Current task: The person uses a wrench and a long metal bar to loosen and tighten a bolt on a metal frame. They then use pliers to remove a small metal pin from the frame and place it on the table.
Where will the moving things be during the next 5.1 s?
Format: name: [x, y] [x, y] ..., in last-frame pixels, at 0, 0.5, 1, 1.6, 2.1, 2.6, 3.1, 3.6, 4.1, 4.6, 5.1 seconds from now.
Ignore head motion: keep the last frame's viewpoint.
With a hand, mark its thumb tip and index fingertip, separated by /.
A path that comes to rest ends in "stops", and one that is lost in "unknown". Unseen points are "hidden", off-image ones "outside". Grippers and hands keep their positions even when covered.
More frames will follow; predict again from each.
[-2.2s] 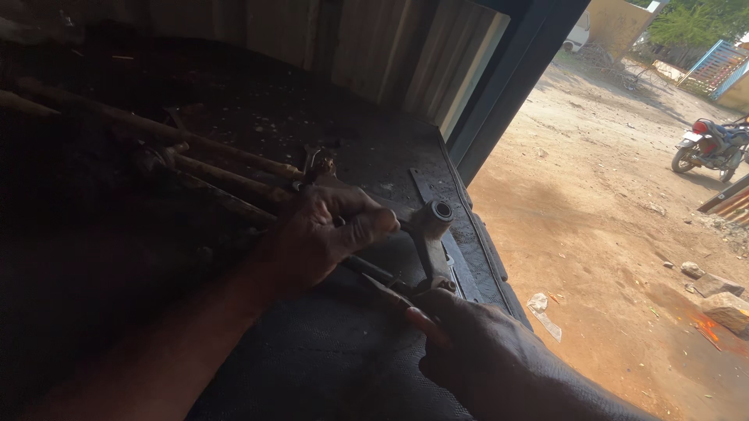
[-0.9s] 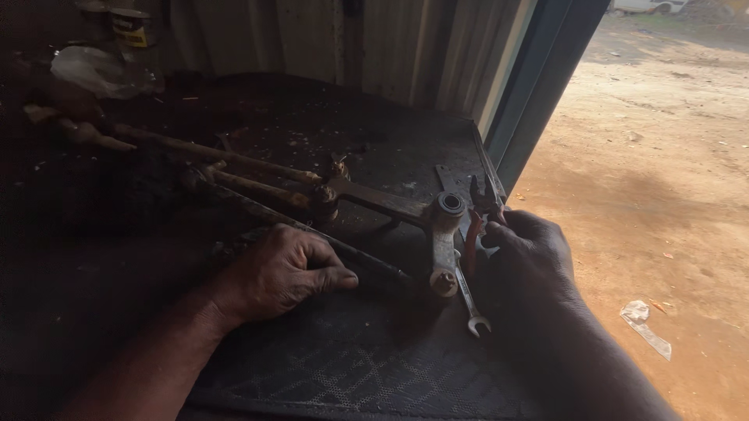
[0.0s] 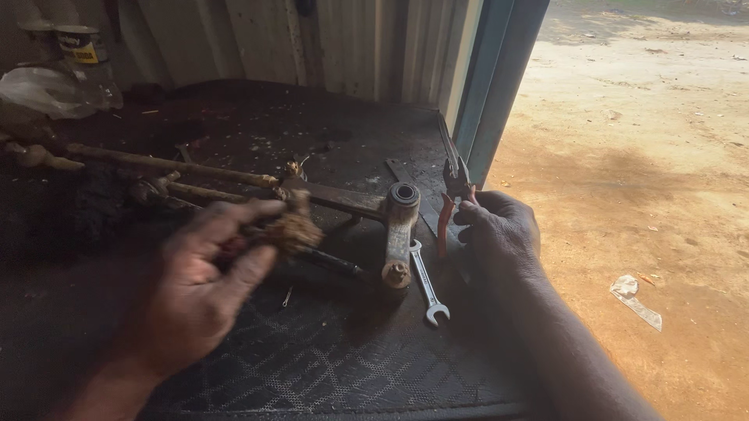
wad of dirty brownish rag: [281, 232] [424, 284] [424, 236] [406, 270] [413, 256] [410, 273] [409, 257] [389, 289] [322, 223] [405, 250] [222, 209]
left hand: [272, 254]/[284, 215] [419, 299]/[409, 279] [414, 251]/[398, 237] [400, 271]/[395, 259] [407, 259]/[384, 252] [408, 271]/[395, 255] [423, 268]/[411, 267] [380, 313]/[372, 269] [341, 221]/[343, 223] [393, 224]/[395, 213] [235, 227]/[214, 200]
right hand: [463, 204]/[460, 199] [453, 199]/[452, 199] [450, 197]/[447, 197] [455, 195]/[452, 195] [456, 194]/[454, 195] [455, 194]/[454, 195] [459, 193]/[458, 196] [458, 193]/[456, 193] [459, 195]/[457, 196] [460, 194]/[457, 196] [459, 197]/[470, 178]

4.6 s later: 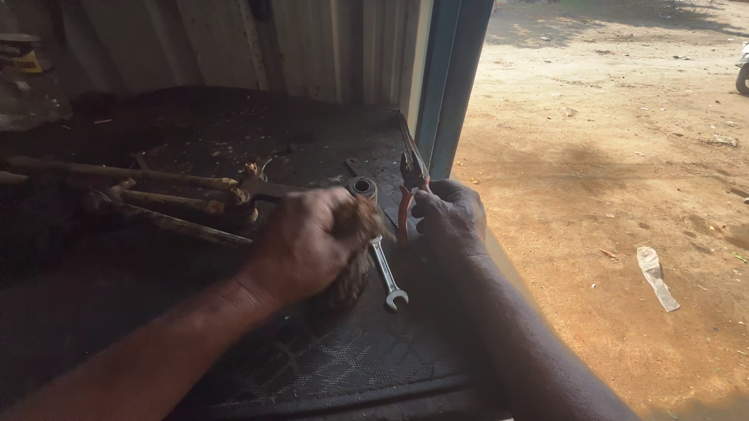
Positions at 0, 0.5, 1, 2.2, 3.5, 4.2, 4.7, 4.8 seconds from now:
red-handled pliers: [412, 187] [409, 189] [391, 219] stops
wad of dirty brownish rag: [356, 240] [181, 216] [183, 237] stops
long flat metal bar (saw blade): [379, 208] [379, 208] [379, 208] [376, 250] [457, 150] [415, 145] [398, 124] [404, 138]
left hand: [352, 220]/[354, 209] [197, 234]/[174, 208] [335, 175]/[327, 152] [403, 197]/[389, 180] [383, 196]/[388, 186] [379, 200]/[386, 191] [385, 198]/[391, 189] [389, 199]/[394, 188]
right hand: [419, 190]/[418, 192] [419, 192]/[429, 174] [438, 192]/[448, 165] [439, 276]/[443, 273] [412, 240]/[404, 243] [370, 250]/[370, 251] [376, 257]/[380, 258] [381, 251]/[382, 250]

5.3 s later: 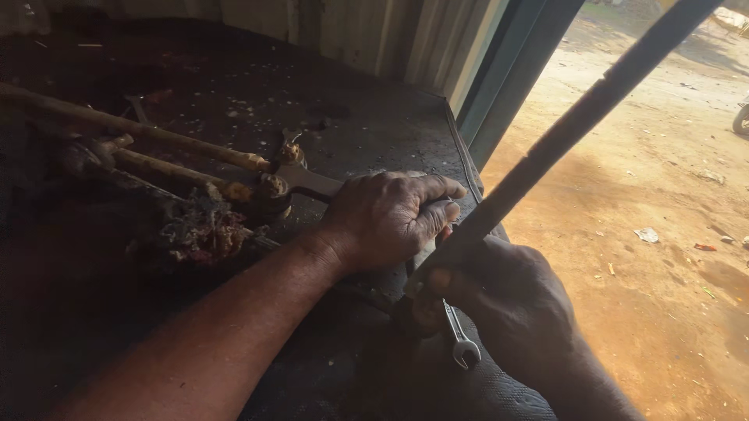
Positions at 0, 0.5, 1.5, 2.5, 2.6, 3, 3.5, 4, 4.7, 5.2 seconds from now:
long flat metal bar (saw blade): [568, 131] [593, 163] [533, 372] [500, 383] [498, 385] [427, 328] [436, 336] [421, 331] outside outside
metal linkage frame with rods: [281, 180] [281, 181] [285, 179] [285, 178] [286, 178] [286, 179] [284, 178] [283, 178] [287, 166] [285, 161]
left hand: [448, 210]/[454, 195] [459, 205]/[459, 184] [461, 210]/[459, 189] [463, 207]/[460, 186] [461, 209]/[457, 188] [461, 208]/[460, 186] [460, 209]/[457, 185] [458, 209]/[458, 185] [443, 214]/[426, 169] [434, 199]/[398, 176]
right hand: [446, 280]/[438, 279] [460, 267]/[450, 261] [474, 342]/[484, 325] [440, 355]/[456, 342] [439, 346]/[455, 335] [435, 338]/[451, 340] [435, 346]/[455, 350] [413, 326]/[428, 332] [430, 312]/[435, 321] [430, 295]/[427, 305]

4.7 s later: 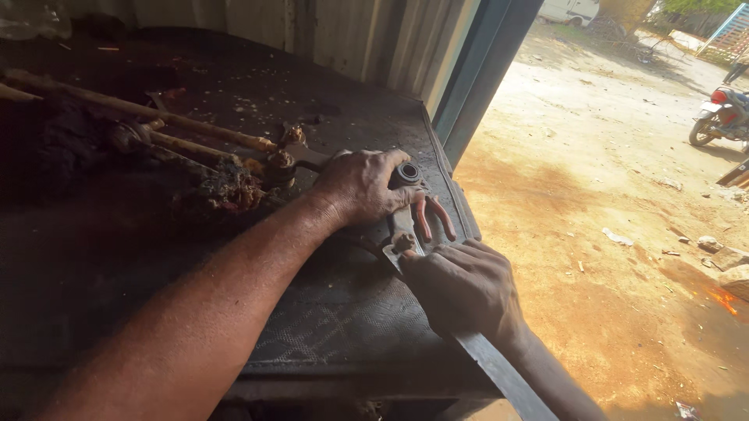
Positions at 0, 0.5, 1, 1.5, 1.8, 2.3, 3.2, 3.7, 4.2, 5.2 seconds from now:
long flat metal bar (saw blade): [480, 349] [492, 385] [492, 344] [603, 211] [602, 188] [607, 178] [601, 188] [620, 198] [603, 185] [594, 155]
left hand: [420, 195]/[405, 160] [412, 183]/[382, 166] [411, 164]/[383, 154] [414, 165]/[385, 154] [409, 162]/[384, 156] [397, 167]/[378, 148] [392, 167]/[377, 153] [395, 167]/[381, 154] stops
right hand: [407, 262]/[411, 267] [407, 252]/[404, 257] [402, 242]/[404, 234] [437, 180]/[446, 174] [440, 192]/[432, 202] [431, 192]/[425, 205] [430, 190]/[423, 201] [437, 200]/[434, 195] [433, 191]/[427, 198] [428, 200]/[424, 205]

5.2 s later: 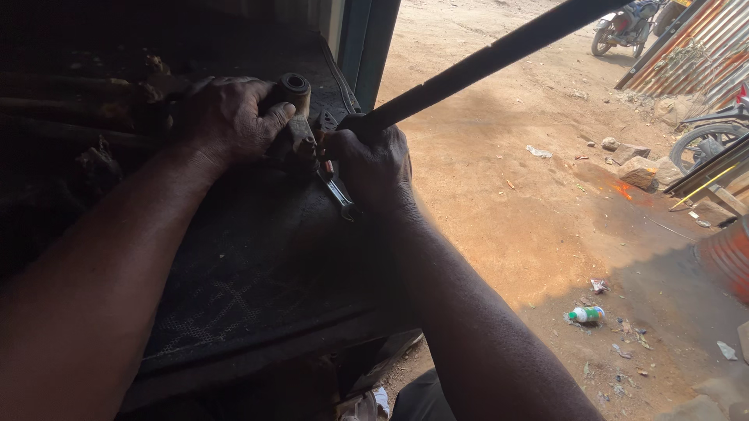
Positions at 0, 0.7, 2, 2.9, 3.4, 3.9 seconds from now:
long flat metal bar (saw blade): [486, 61] [469, 70] [399, 84] [425, 62] [379, 70] [380, 69]
metal linkage frame with rods: [146, 96] [146, 94] [155, 92] [165, 95] [135, 93] [137, 92]
left hand: [295, 106]/[276, 91] [295, 105]/[280, 99] [295, 107]/[278, 99] [298, 109]/[283, 105] [275, 112]/[261, 95] [276, 108]/[258, 90]
right hand: [330, 139]/[327, 145] [335, 130]/[331, 148] [339, 128]/[333, 141] [336, 128]/[338, 136] [311, 123]/[312, 136] [309, 121]/[309, 149]

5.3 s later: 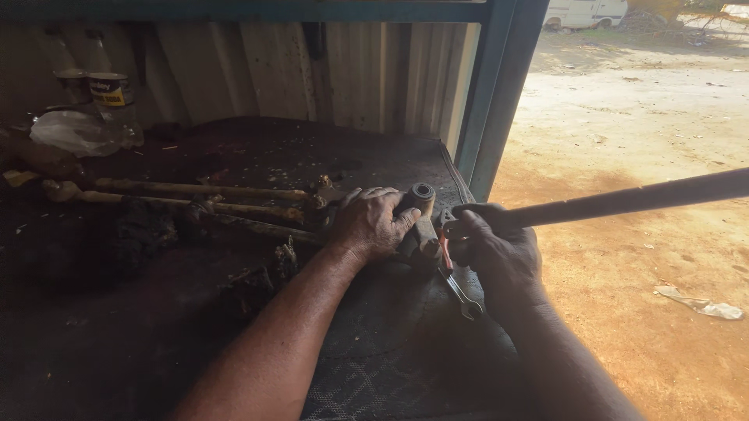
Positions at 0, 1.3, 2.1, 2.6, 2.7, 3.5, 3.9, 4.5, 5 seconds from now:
long flat metal bar (saw blade): [614, 202] [630, 196] [625, 178] [612, 186] [608, 183] [623, 182] [621, 178] [626, 190] [637, 166]
right hand: [466, 216]/[456, 214] [452, 232]/[449, 226] [448, 231]/[441, 225] [445, 233]/[441, 222] [447, 232]/[443, 223] [447, 231]/[442, 224] [449, 231]/[444, 223] [448, 227]/[442, 223] [451, 230]/[448, 224]

